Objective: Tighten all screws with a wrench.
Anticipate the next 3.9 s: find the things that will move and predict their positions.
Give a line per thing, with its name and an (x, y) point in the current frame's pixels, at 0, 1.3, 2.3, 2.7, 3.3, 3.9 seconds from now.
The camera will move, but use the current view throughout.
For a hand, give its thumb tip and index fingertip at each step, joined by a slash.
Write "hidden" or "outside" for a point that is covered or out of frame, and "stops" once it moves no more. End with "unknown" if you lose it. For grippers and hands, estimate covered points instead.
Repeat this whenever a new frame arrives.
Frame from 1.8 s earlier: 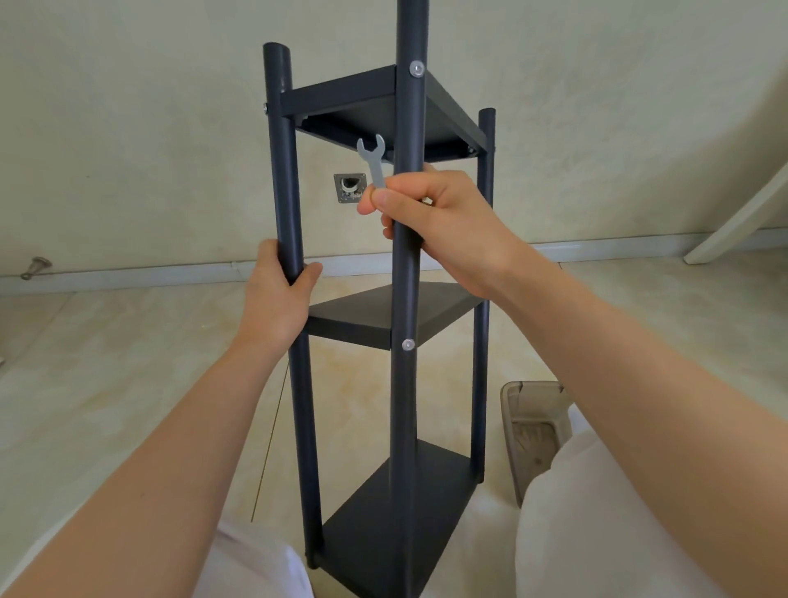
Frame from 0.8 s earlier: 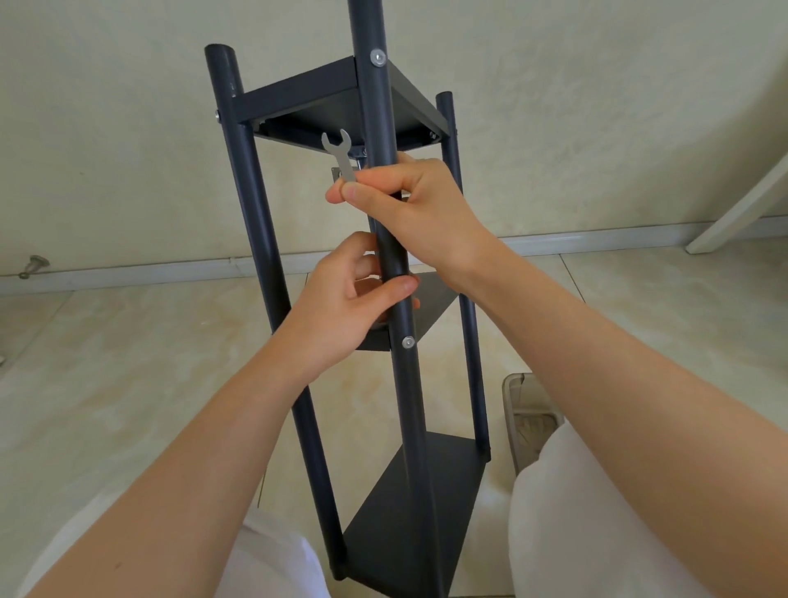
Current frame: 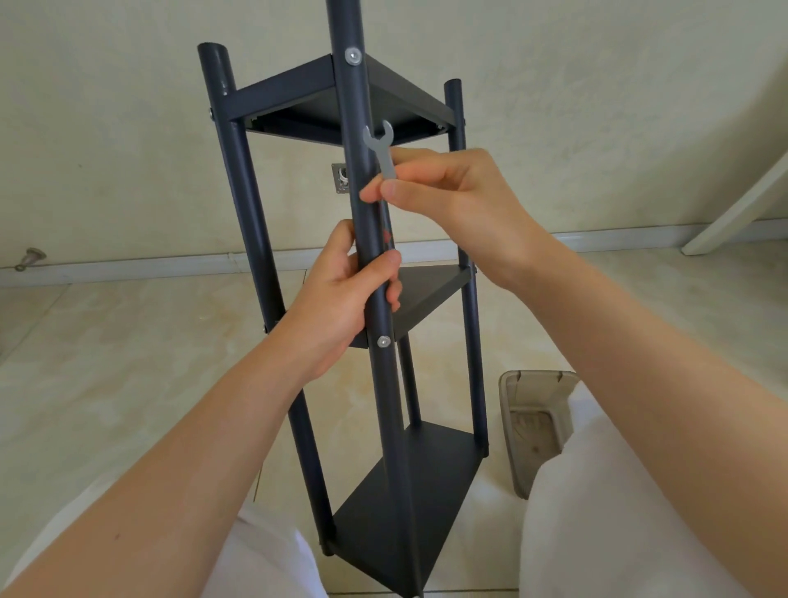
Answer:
black three-tier shelf rack: (396, 308) (364, 312) (381, 337) (381, 345) stops
small silver wrench: (384, 157) (359, 359) (365, 365) (364, 369) (366, 376) (369, 383)
left hand: (398, 254)/(393, 238) (352, 236)/(340, 238) (365, 255)/(354, 260) (366, 259)/(353, 268) (374, 261)/(361, 269) (373, 260)/(362, 266)
right hand: (386, 188)/(368, 192) (358, 373)/(355, 396) (363, 376)/(376, 413) (362, 375)/(362, 410) (357, 369)/(355, 387) (371, 402)/(372, 426)

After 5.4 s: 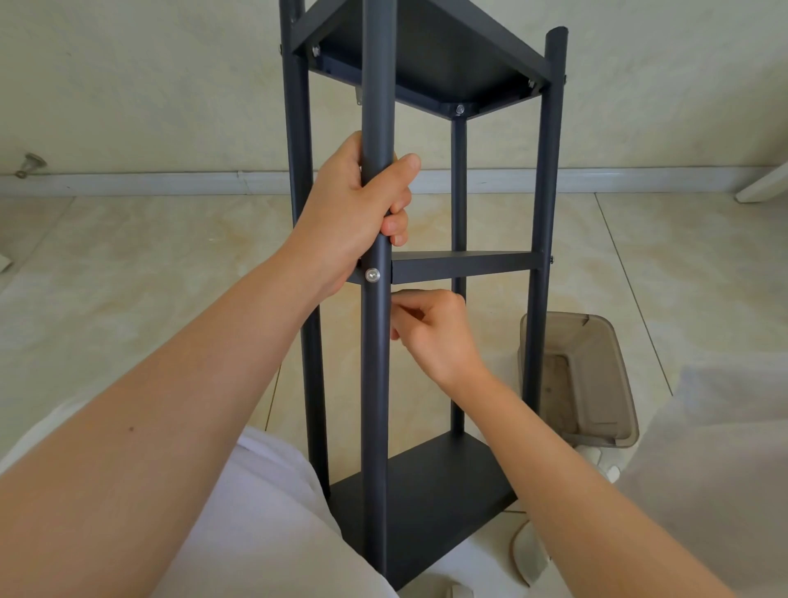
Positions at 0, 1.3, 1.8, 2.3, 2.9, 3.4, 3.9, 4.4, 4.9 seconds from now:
black three-tier shelf rack: (420, 265) (422, 266) (422, 267) (422, 266) (438, 264) (429, 219) (423, 206) (393, 211) (392, 225)
small silver wrench: hidden (396, 293) (454, 271) (513, 248) (545, 216) (554, 144) (577, 25) (470, 34) (399, 58)
left hand: (414, 159)/(398, 168) (416, 158)/(399, 168) (417, 159)/(400, 169) (426, 157)/(410, 168) (434, 161)/(416, 172) (341, 107)/(328, 133) (274, 120)/(274, 139) (249, 163)/(231, 150) (280, 181)/(224, 115)
right hand: (386, 306)/(400, 339) (393, 299)/(403, 332) (387, 296)/(387, 322) (495, 262)/(482, 276) (534, 239)/(535, 240) (541, 166)/(529, 175) (552, 72)/(533, 88) (459, 77)/(436, 103) (387, 107)/(372, 111)

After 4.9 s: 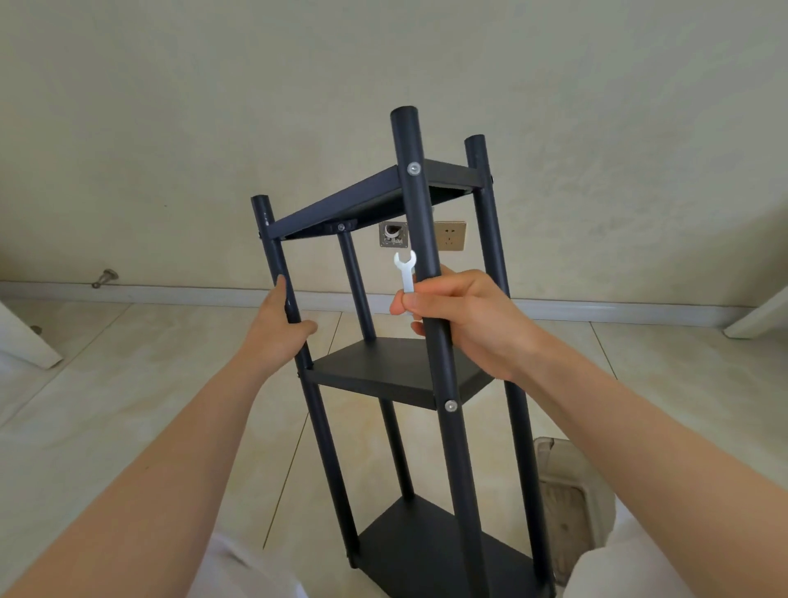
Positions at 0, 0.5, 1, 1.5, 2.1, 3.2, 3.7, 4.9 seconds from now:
black three-tier shelf rack: (400, 367) (422, 386) (428, 371) (428, 367) (433, 368) (414, 355) stops
small silver wrench: (408, 276) (398, 274) (389, 254) (398, 260) (480, 323) (390, 391) stops
left hand: (315, 322)/(280, 273) (454, 375)/(456, 366) (446, 339)/(441, 325) (436, 330)/(431, 331) (430, 334)/(421, 327) (399, 302)/(385, 311) stops
right hand: (399, 301)/(389, 307) (390, 297)/(376, 300) (386, 276)/(379, 282) (398, 280)/(386, 287) (472, 339)/(464, 339) (390, 402)/(381, 417) (386, 394)/(376, 404) (392, 400)/(382, 398)

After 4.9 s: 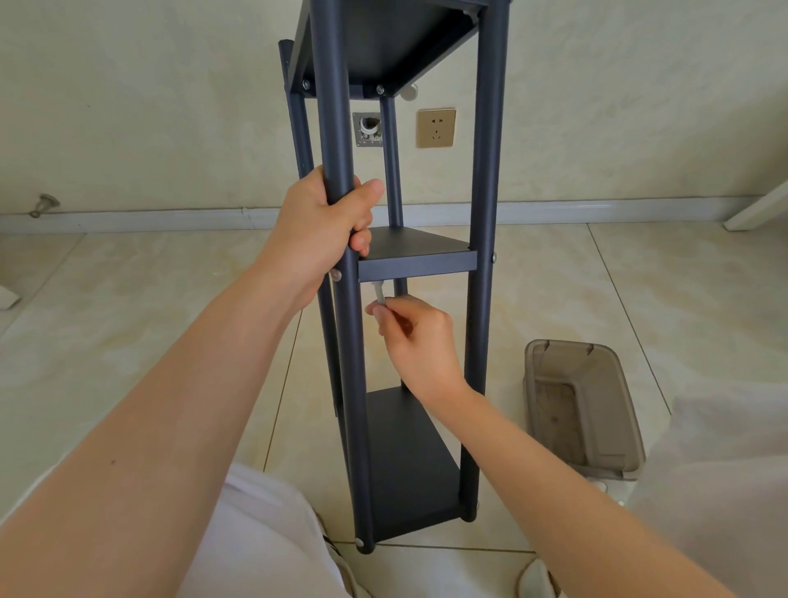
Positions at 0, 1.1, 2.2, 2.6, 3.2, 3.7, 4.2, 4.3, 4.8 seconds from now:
small silver wrench: (379, 293) (368, 284) (369, 294) (369, 287) (357, 283) (374, 300) (391, 316) (410, 304) (487, 184)
left hand: (378, 182)/(361, 194) (372, 180)/(357, 191) (377, 185)/(357, 195) (375, 184)/(357, 193) (371, 182)/(352, 190) (361, 184)/(343, 191) (363, 183)/(346, 191) (366, 185)/(350, 193) (366, 189)/(349, 197)
right hand: (382, 308)/(370, 307) (368, 288)/(373, 321) (371, 305)/(361, 328) (369, 297)/(359, 314) (358, 290)/(354, 314) (352, 282)/(348, 292) (388, 331)/(382, 345) (405, 318)/(398, 335) (478, 209)/(479, 224)

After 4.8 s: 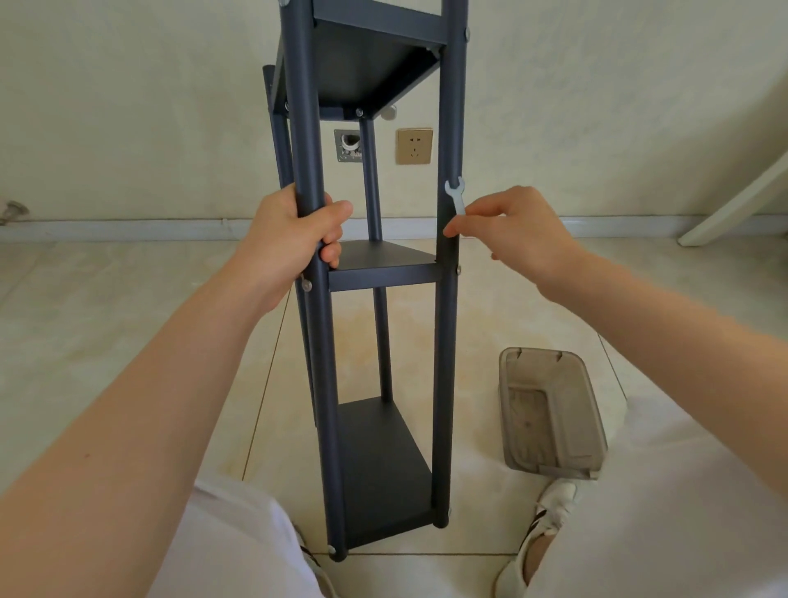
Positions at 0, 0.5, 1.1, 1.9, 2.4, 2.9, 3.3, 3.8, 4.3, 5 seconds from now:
black three-tier shelf rack: (371, 261) (382, 266) (380, 269) (387, 273) (385, 283) (398, 284) (401, 279) (373, 267) (367, 270) (366, 276)
small silver wrench: (458, 202) (466, 169) (452, 145) (376, 139) (370, 136) (383, 142) (416, 153) (391, 343) (350, 321) (339, 313)
left hand: (347, 205)/(331, 212) (361, 220)/(343, 226) (335, 217)/(320, 222) (334, 229)/(325, 195) (417, 237)/(411, 217) (422, 247)/(416, 221) (407, 233)/(402, 210) (367, 223)/(350, 202) (346, 229)/(329, 203) (338, 236)/(327, 206)
right hand: (450, 225)/(451, 239) (452, 195)/(442, 207) (438, 178)/(430, 185) (376, 171)/(361, 170) (371, 169)/(356, 170) (388, 174)/(370, 176) (411, 189)/(394, 198) (389, 356)/(385, 364) (351, 334)/(339, 346) (336, 323)/(328, 327)

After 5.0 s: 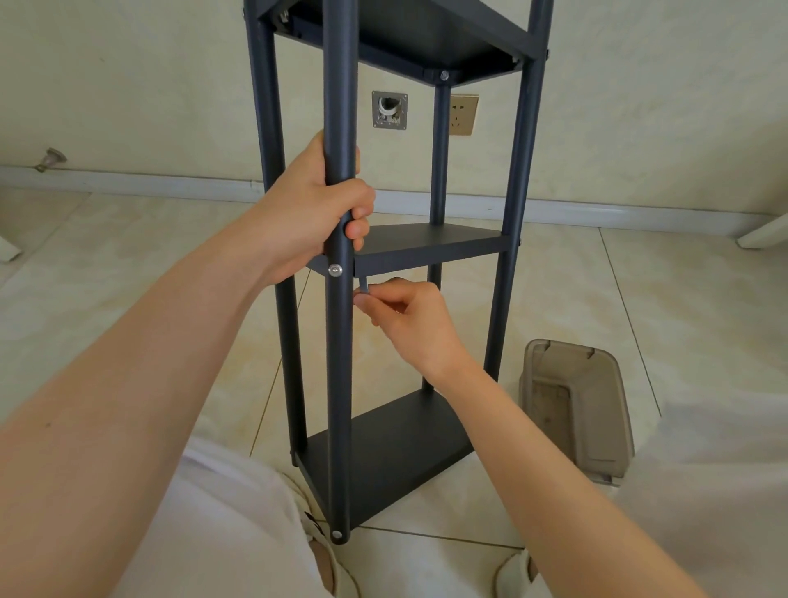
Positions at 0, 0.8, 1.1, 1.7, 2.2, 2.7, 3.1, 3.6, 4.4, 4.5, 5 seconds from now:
black three-tier shelf rack: (396, 247) (395, 253) (393, 251) (392, 255) (391, 255) (390, 257) (394, 260) (398, 262) stops
small silver wrench: (363, 285) (354, 285) (353, 286) (350, 289) (352, 284) (346, 284) (353, 290) (362, 298) (364, 294) stops
left hand: (370, 200)/(361, 164) (368, 203)/(354, 173) (363, 200)/(350, 172) (363, 200)/(348, 173) (364, 197)/(349, 172) (364, 200)/(347, 174) (366, 203)/(352, 177) (371, 204)/(358, 180) (371, 204)/(360, 177) stops
right hand: (359, 295)/(350, 298) (354, 291)/(351, 292) (348, 286)/(346, 291) (346, 300)/(348, 322) (352, 291)/(352, 324) (343, 288)/(335, 300) (347, 287)/(340, 304) (357, 312)/(373, 342) (348, 291)/(340, 307) (349, 290)/(345, 305) (362, 303)/(353, 317)

